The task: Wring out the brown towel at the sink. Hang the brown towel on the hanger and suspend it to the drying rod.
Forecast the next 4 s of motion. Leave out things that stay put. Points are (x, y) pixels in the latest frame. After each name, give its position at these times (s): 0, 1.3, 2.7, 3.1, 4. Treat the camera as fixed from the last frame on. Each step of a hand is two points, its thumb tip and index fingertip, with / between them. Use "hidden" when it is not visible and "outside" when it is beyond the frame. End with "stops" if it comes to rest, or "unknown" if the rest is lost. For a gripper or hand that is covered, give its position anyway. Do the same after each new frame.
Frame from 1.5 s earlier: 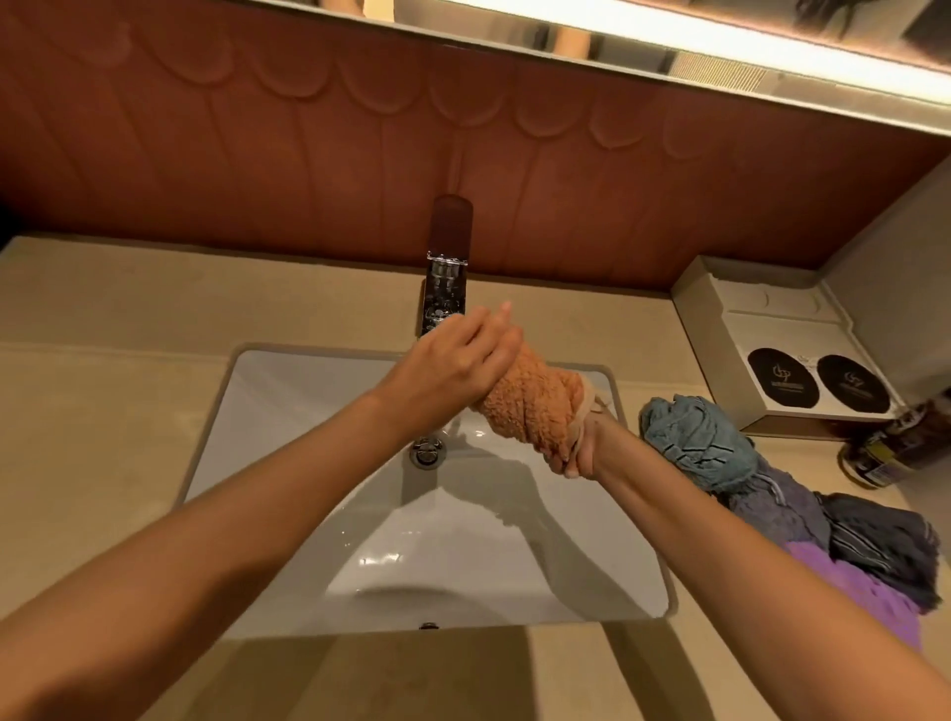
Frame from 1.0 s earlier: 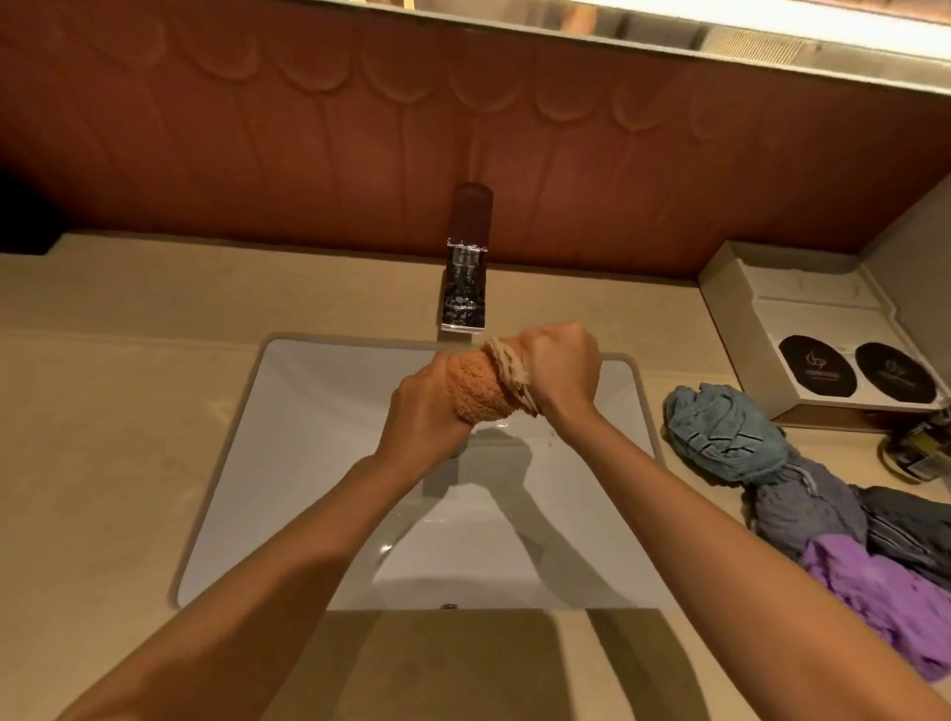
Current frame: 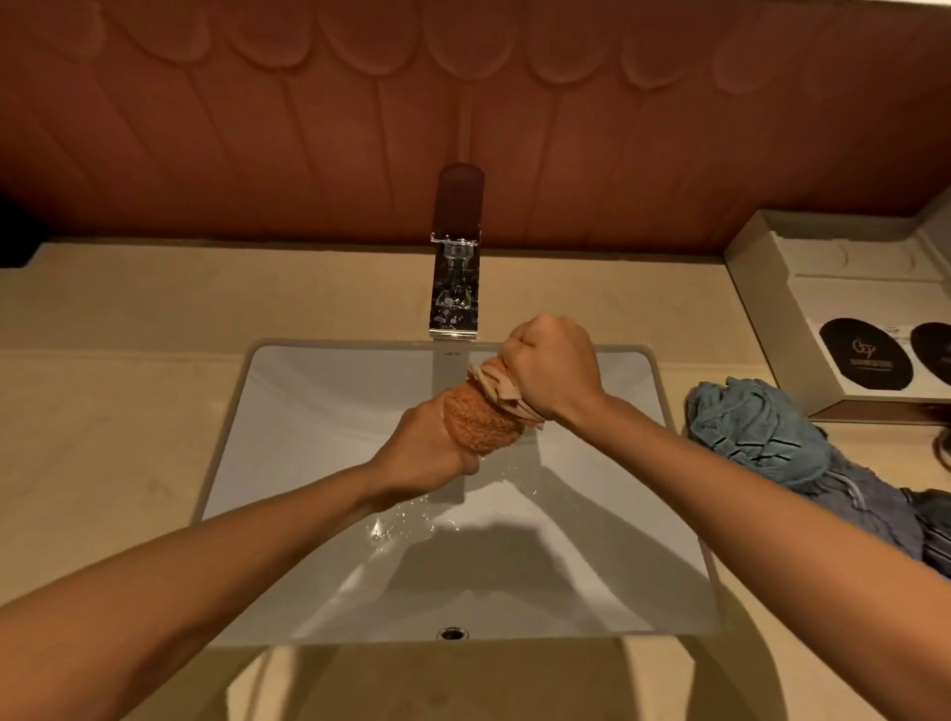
brown towel: (487, 409) (489, 398) (468, 396) (412, 419) hidden
left hand: (474, 470)/(485, 421) (461, 443)/(474, 395) (442, 445)/(456, 381) (368, 448)/(387, 365) unknown
right hand: (511, 341)/(516, 376) (517, 364)/(506, 375) (506, 359)/(494, 371) (430, 341)/(427, 391) unknown

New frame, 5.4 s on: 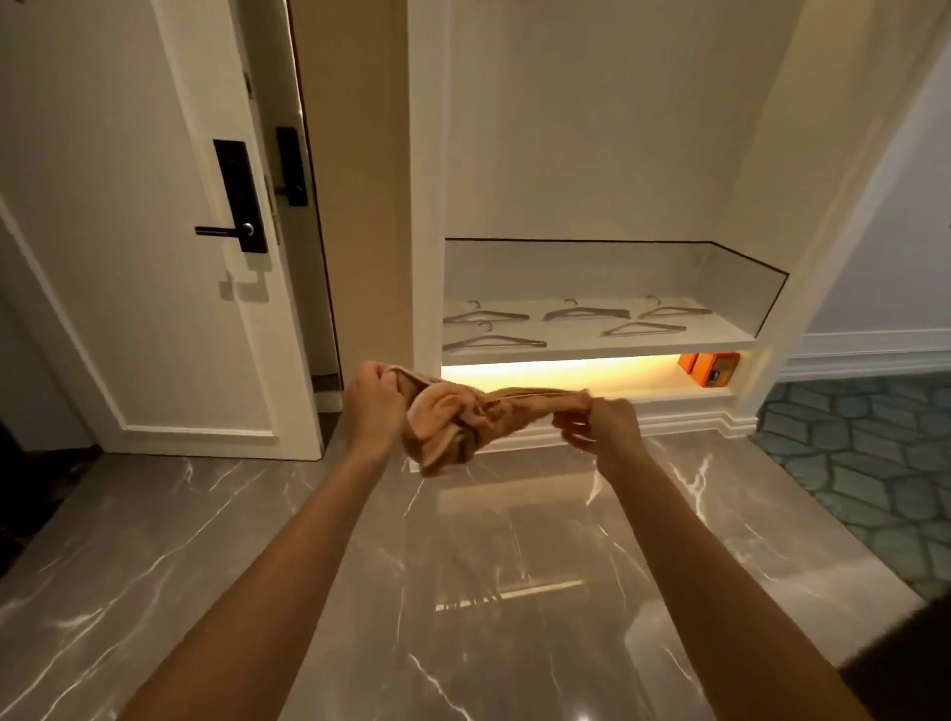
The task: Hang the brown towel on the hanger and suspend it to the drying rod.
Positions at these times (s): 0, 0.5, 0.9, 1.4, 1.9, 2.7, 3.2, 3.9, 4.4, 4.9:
brown towel: (464, 418) (505, 327) (543, 291) (600, 238) (626, 233) (666, 264) (649, 287) (644, 296) (667, 273) (687, 220)
white clothes hanger: (643, 326) (643, 326) (643, 326) (643, 326) (643, 326) (643, 326) (644, 325) (635, 317) (656, 273) (699, 183)
left hand: (377, 369)/(393, 371) (482, 238)/(489, 244) (573, 220)/(576, 223) (597, 236)/(596, 239) (628, 208)/(629, 205) (663, 254)/(661, 258) (645, 276)/(645, 276) (643, 286)/(643, 285) (661, 261)/(663, 259) (688, 188)/(687, 190)
right hand: (582, 396)/(563, 404) (589, 301)/(586, 298) (562, 239)/(561, 238) (612, 201)/(612, 199) (644, 210)/(645, 211) (672, 245)/(672, 248) (647, 311)/(647, 312) (646, 309)/(647, 308) (670, 272)/(665, 270) (707, 191)/(705, 191)

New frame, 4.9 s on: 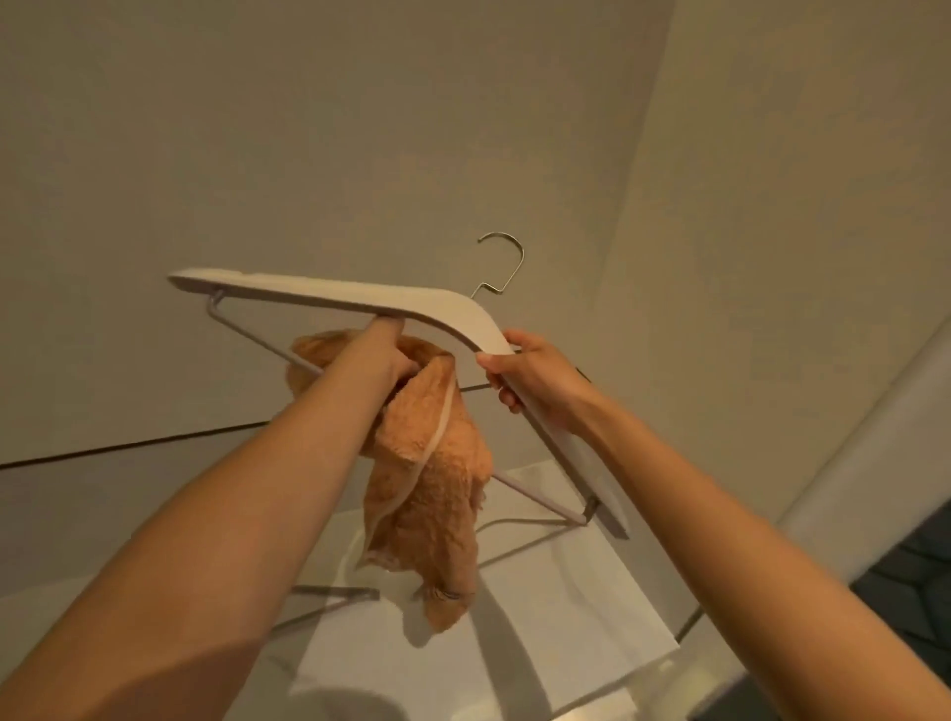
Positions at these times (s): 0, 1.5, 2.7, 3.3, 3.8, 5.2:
brown towel: (423, 461) (462, 496) (431, 460) (424, 515) (422, 512) (450, 493)
white clothes hanger: (453, 318) (541, 274) (546, 277) (495, 280) (440, 273) (444, 298)
left hand: (425, 328)/(426, 335) (464, 340)/(455, 362) (333, 306)/(291, 295) (463, 301)/(444, 277) (413, 303)/(395, 282) (417, 331)/(403, 310)
right hand: (477, 361)/(477, 355) (555, 310)/(562, 296) (575, 327)/(570, 321) (597, 313)/(618, 289) (489, 461)/(501, 461) (504, 341)/(498, 321)

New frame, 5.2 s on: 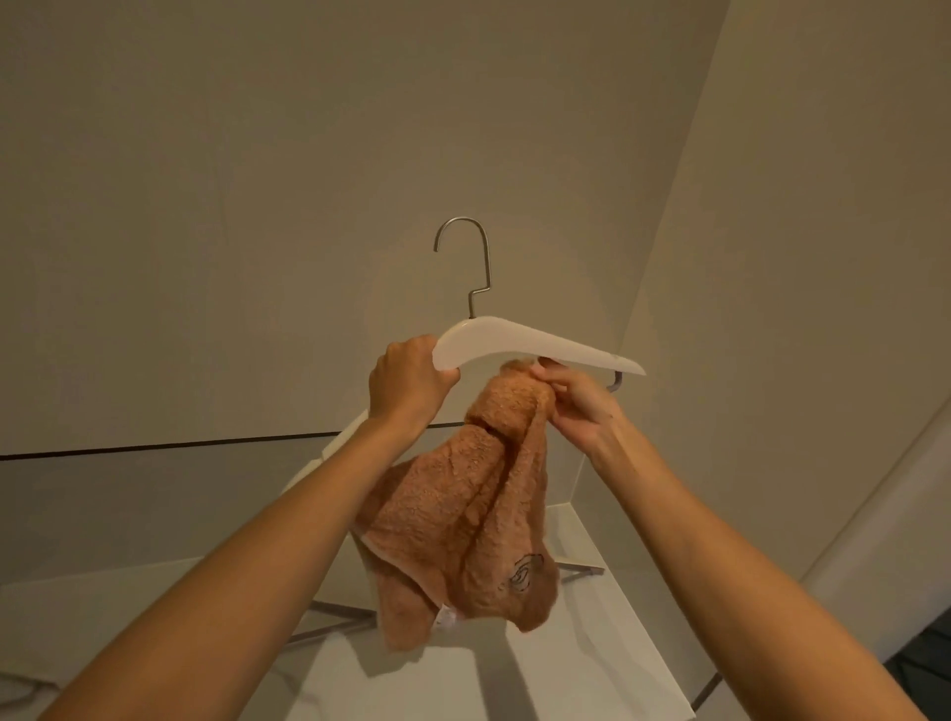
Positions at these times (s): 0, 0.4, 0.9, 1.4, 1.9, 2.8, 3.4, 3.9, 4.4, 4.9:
brown towel: (468, 513) (490, 518) (501, 502) (479, 516) (508, 452) (517, 414) (519, 397) (582, 355) (694, 184) (747, 0)
white clothes hanger: (475, 337) (474, 329) (496, 335) (529, 334) (557, 283) (631, 225) (723, 220) (683, 121) outside outside
left hand: (450, 363)/(440, 345) (449, 359)/(439, 344) (469, 357)/(459, 335) (498, 346)/(486, 328) (400, 345)/(404, 355) (438, 362)/(439, 358) (400, 329)/(401, 345) (547, 219)/(551, 166) (702, 44)/outside outside
right hand: (526, 378)/(522, 360) (588, 380)/(593, 367) (648, 393)/(656, 381) (550, 375)/(568, 359) (582, 333)/(599, 338) (641, 291)/(658, 310) (714, 293)/(726, 311) (702, 186)/(737, 179) outside outside

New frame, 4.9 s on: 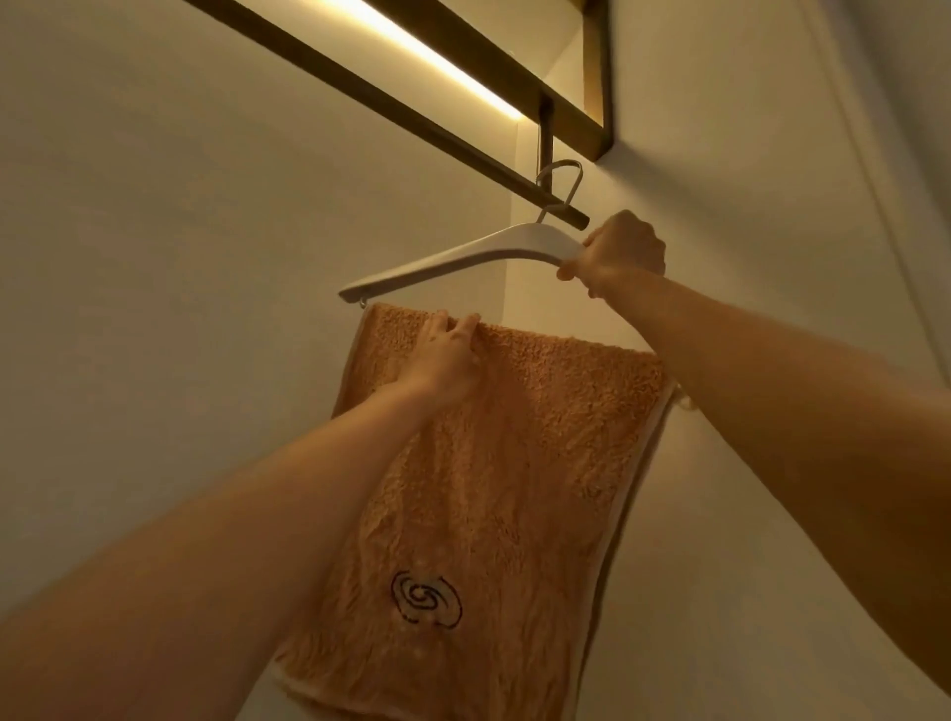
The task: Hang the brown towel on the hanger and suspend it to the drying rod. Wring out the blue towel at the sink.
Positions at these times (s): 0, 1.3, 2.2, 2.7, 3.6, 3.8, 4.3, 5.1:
brown towel: (475, 513) (524, 567) (523, 564) (542, 664) hidden hidden hidden hidden
white clothes hanger: (530, 242) (524, 262) (524, 262) hidden hidden hidden hidden hidden
left hand: (465, 356)/(473, 303) (396, 520)/(348, 502) (318, 596)/(320, 620) outside unknown
right hand: (548, 264)/(584, 243) (666, 440)/(715, 407) (743, 653)/(752, 705) outside unknown

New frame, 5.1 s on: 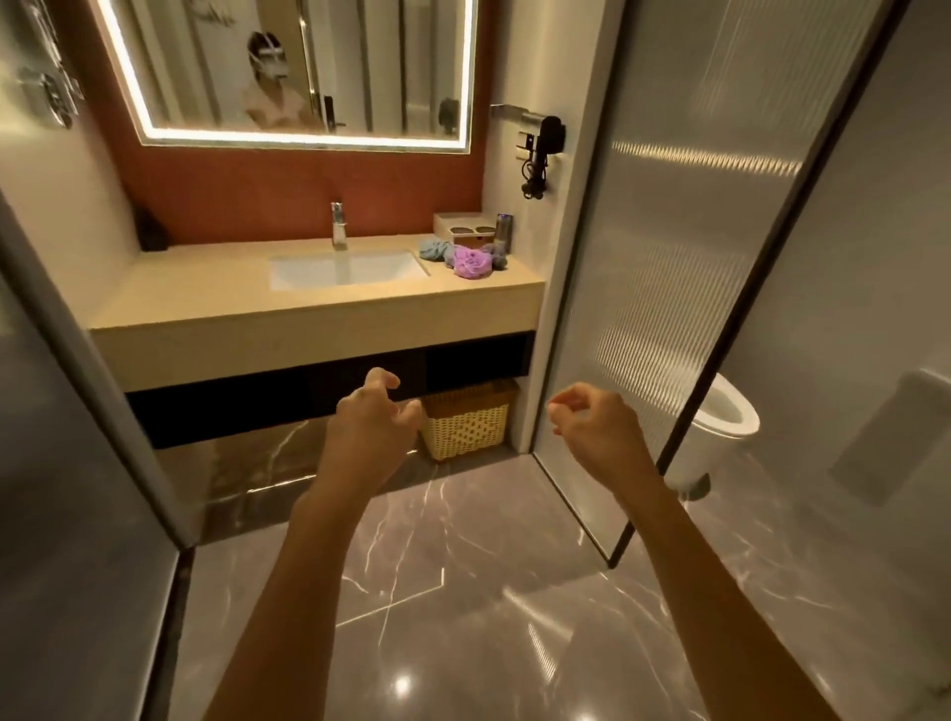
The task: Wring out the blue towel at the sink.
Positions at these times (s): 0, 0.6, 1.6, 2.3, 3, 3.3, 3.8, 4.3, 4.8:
blue towel: (434, 250) (434, 250) (435, 247) (406, 216) (350, 209) (342, 206) (350, 216) (364, 215) (361, 222)
left hand: (419, 393)/(399, 368) (436, 243)/(429, 243) (434, 237)/(426, 236) (376, 201)/(379, 206) (343, 188)/(355, 192) (338, 180)/(338, 179) (318, 188)/(318, 185) (314, 197)/(310, 190) (314, 186)/(313, 182)
right hand: (548, 398)/(543, 399) (483, 241)/(480, 242) (446, 237)/(443, 240) (415, 193)/(412, 197) (359, 180)/(354, 169) (355, 191)/(358, 189) (376, 179)/(378, 176) (399, 176)/(402, 171) (418, 183)/(410, 179)

